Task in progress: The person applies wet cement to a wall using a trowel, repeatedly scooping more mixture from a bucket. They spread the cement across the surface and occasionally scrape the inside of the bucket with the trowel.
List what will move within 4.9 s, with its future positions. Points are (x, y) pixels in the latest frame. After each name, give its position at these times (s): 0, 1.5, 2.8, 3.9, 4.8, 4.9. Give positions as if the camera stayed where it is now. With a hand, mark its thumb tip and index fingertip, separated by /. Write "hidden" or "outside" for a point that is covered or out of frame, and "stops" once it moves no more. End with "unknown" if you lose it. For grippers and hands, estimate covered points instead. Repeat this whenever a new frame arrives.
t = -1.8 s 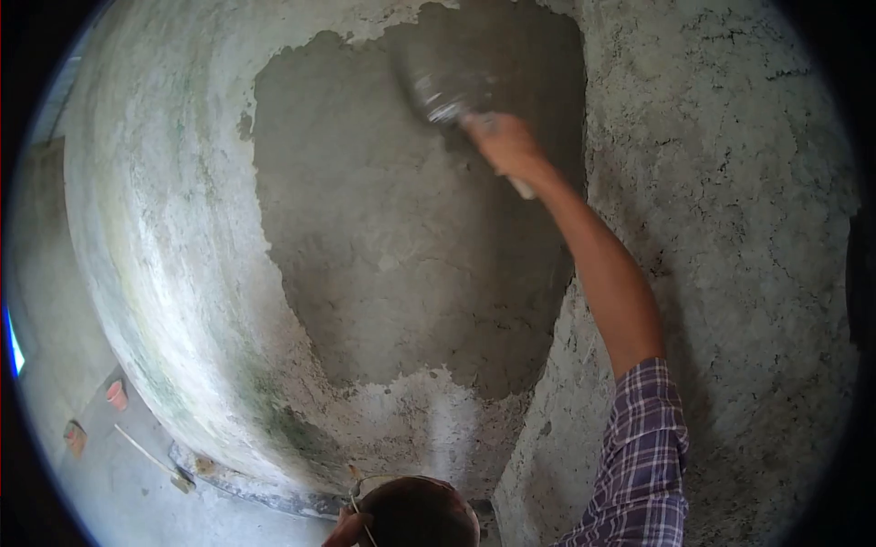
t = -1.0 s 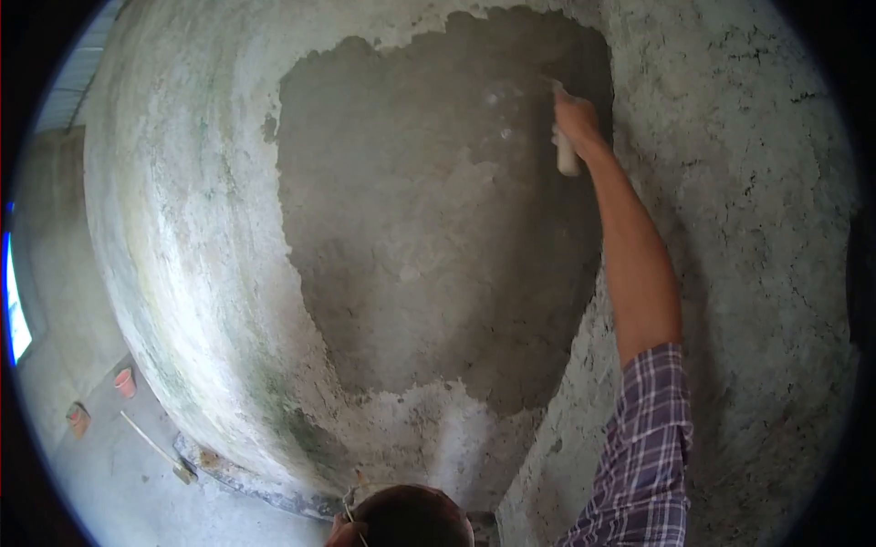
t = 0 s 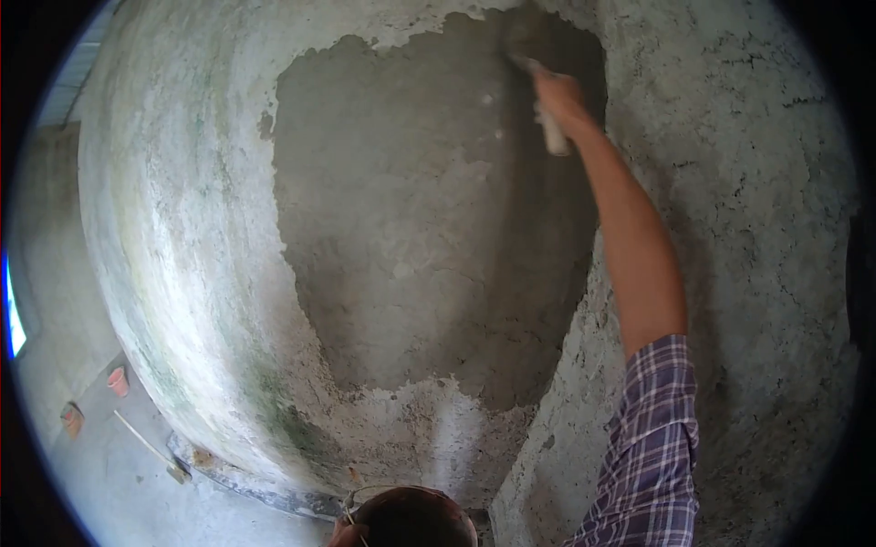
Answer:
metal trowel with wooden handle: (524, 56) (422, 88) (450, 147) (449, 173) (563, 101) (495, 117)
cement bucket with yellow handle: (412, 521) (405, 507) (399, 522) (397, 533) stops
left hand: (364, 532)/(365, 526) (358, 506)/(362, 509) (350, 520)/(353, 511) (347, 531)/(350, 522) (339, 542)/(342, 530) (343, 539)/(346, 528)
right hand: (532, 70)/(535, 95) (426, 98)/(447, 123) (464, 167)/(475, 186) (480, 187)/(499, 196) (559, 112)/(560, 133) (496, 130)/(507, 153)

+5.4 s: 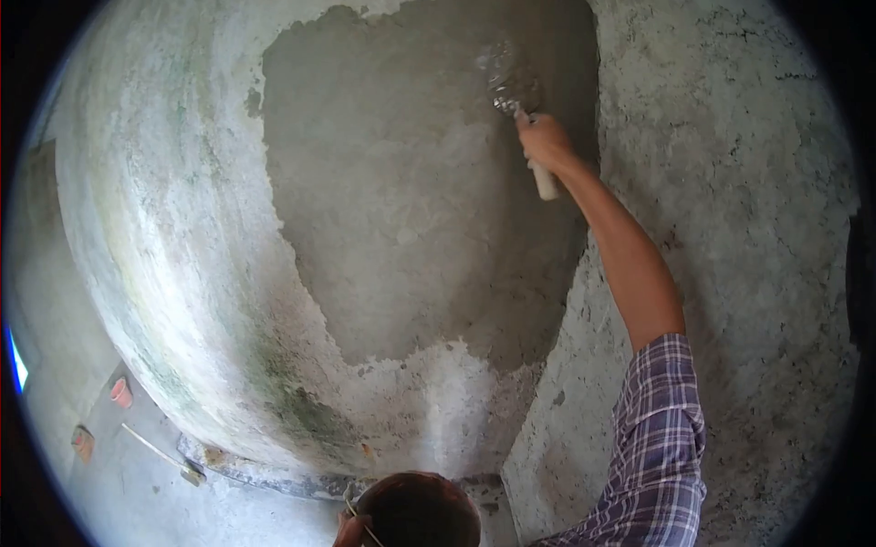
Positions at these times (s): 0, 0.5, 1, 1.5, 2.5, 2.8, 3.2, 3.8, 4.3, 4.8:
metal trowel with wooden handle: (512, 98) (461, 180) (408, 506) (408, 520) (388, 514) (382, 516) (417, 519) (458, 444) (456, 421) (460, 421)
cement bucket with yellow handle: (416, 514) (415, 519) (378, 517) (382, 533) (383, 529) (385, 527) (383, 525) (395, 521) (384, 500) (393, 491)
left hand: (368, 524)/(369, 513) (366, 517)/(368, 508) (343, 504)/(345, 503) (350, 515)/(351, 510) (342, 523)/(348, 515) (341, 524)/(347, 513) (339, 525)/(345, 511) (349, 518)/(352, 510) (340, 499)/(343, 479) (337, 485)/(338, 444)
right hand: (524, 114)/(532, 136) (484, 199)/(499, 214) (431, 534)/(436, 525) (441, 546)/(437, 527) (422, 537)/(409, 516) (414, 536)/(407, 520) (446, 545)/(448, 525) (460, 493)/(466, 490) (460, 469)/(475, 463) (469, 468)/(483, 461)

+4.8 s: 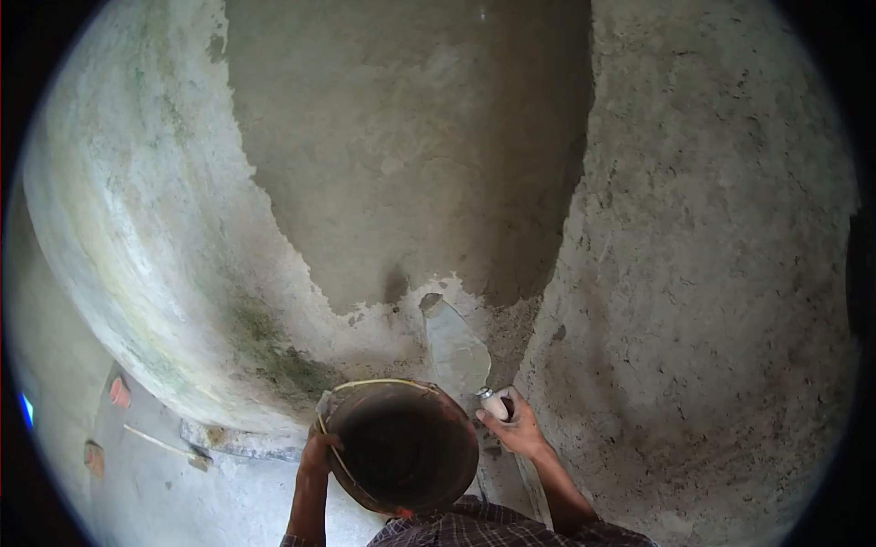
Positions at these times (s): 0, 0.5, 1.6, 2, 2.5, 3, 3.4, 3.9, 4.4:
metal trowel with wooden handle: (464, 362) (477, 354) (415, 213) (372, 47) outside outside outside outside (345, 10)
cement bucket with yellow handle: (401, 447) (422, 454) (408, 464) (400, 462) (398, 458) (401, 458) (403, 464) (399, 467) (405, 460)
left hand: (342, 448)/(337, 402) (369, 446)/(373, 437) (357, 450)/(362, 444) (349, 448)/(355, 443) (347, 448)/(352, 444) (349, 446)/(354, 441) (352, 448)/(356, 447) (349, 455)/(355, 451) (353, 447)/(357, 443)
right hand: (479, 414)/(493, 404) (488, 406)/(503, 399) (455, 281)/(452, 276) (398, 94)/(406, 84) (408, 29)/outside outside (383, 30)/outside outside (407, 47)/(392, 0)

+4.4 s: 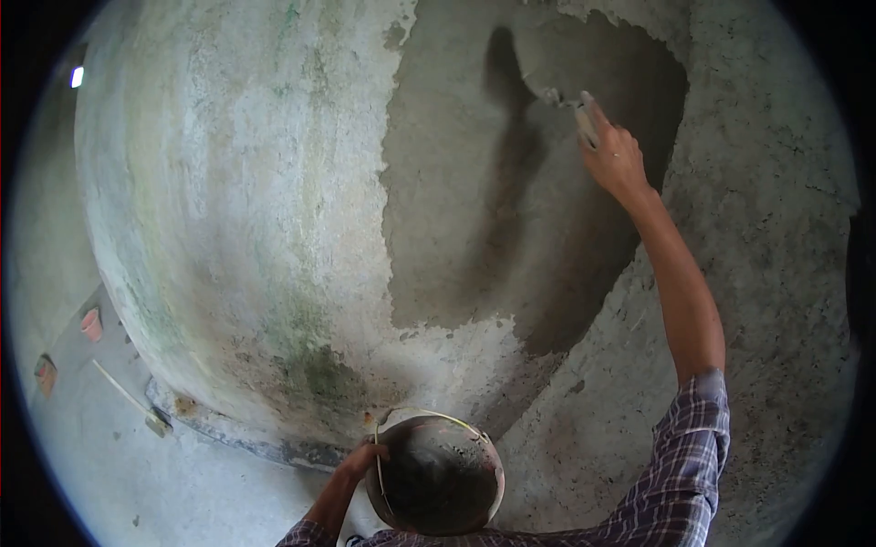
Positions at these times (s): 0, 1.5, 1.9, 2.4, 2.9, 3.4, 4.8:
metal trowel with wooden handle: (547, 82) (496, 472) (481, 487) (454, 502) (441, 516) (450, 513) (449, 511)
cement bucket with yellow handle: (435, 475) (447, 485) (447, 490) (448, 495) (447, 496) (442, 488) (444, 489)
left hand: (385, 455)/(389, 451) (404, 456)/(405, 454) (405, 467)/(402, 458) (408, 473)/(407, 470) (413, 471)/(398, 456) (406, 465)/(402, 460) (406, 470)/(402, 458)
right hand: (582, 137)/(584, 95) (525, 512)/(537, 479) (516, 504)/(514, 484) (496, 509)/(484, 493) (474, 516)/(458, 505) (486, 522)/(477, 509) (484, 511)/(473, 496)

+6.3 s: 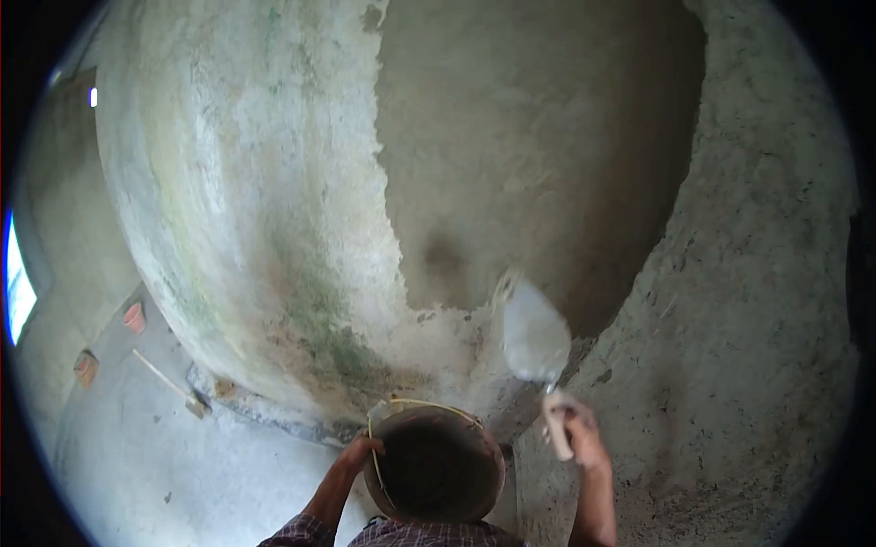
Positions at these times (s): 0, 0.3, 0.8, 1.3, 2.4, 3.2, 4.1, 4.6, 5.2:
metal trowel with wooden handle: (539, 349) (619, 100) (580, 1) (544, 2) outside outside outside outside (401, 92)
cement bucket with yellow handle: (434, 466) (431, 460) (427, 444) (433, 441) (435, 441) (433, 436) (435, 432) (437, 432) (437, 443)
left hand: (380, 450)/(386, 443) (379, 443)/(385, 436) (373, 438)/(381, 428) (383, 425)/(391, 417) (376, 433)/(383, 430) (375, 428)/(381, 425) (375, 422)/(382, 419) stops
right hand: (555, 412)/(544, 404) (636, 182)/(623, 178) (588, 41)/(605, 24) (563, 50)/(572, 22) (532, 21)/(546, 1) (539, 23)/(550, 3) (582, 39)/(595, 19) (586, 41)/(605, 21) (477, 162)/(481, 128)

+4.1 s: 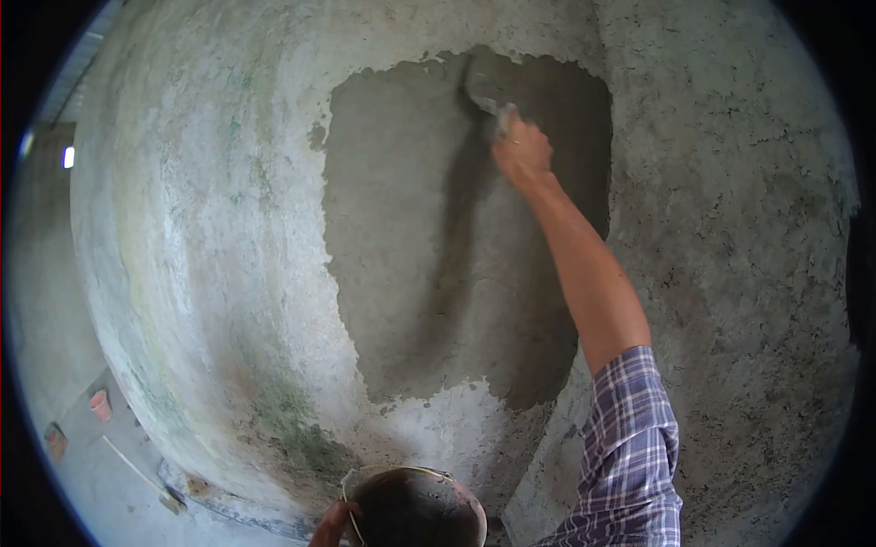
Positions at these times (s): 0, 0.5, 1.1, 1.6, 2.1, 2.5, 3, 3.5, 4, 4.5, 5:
metal trowel with wooden handle: (487, 93) (493, 98) (344, 213) (458, 522) (422, 522) (407, 529) (426, 534) (438, 531) (425, 521) (408, 516) (459, 509)
cement bucket with yellow handle: (415, 511) (416, 511) (418, 520) (411, 519) (412, 532) (413, 531) (403, 529) (423, 508) (413, 499) stops
left hand: (355, 509)/(361, 505) (360, 508)/(363, 510) (360, 505)/(365, 509) (363, 504)/(366, 500) (364, 517)/(368, 512) (367, 515)/(371, 509) (363, 508)/(368, 502) (378, 494)/(383, 488) (368, 484)/(372, 480) (366, 486)/(372, 479) (360, 492)/(364, 490)
right hand: (493, 139)/(504, 116) (497, 140)/(513, 116) (410, 269)/(411, 240) (498, 528)/(508, 512) (469, 530)/(461, 518) (450, 531)/(441, 520) (468, 527)/(461, 518) (477, 520)/(465, 512) (467, 513)/(458, 505) (443, 514)/(444, 506) (490, 527)/(492, 525)

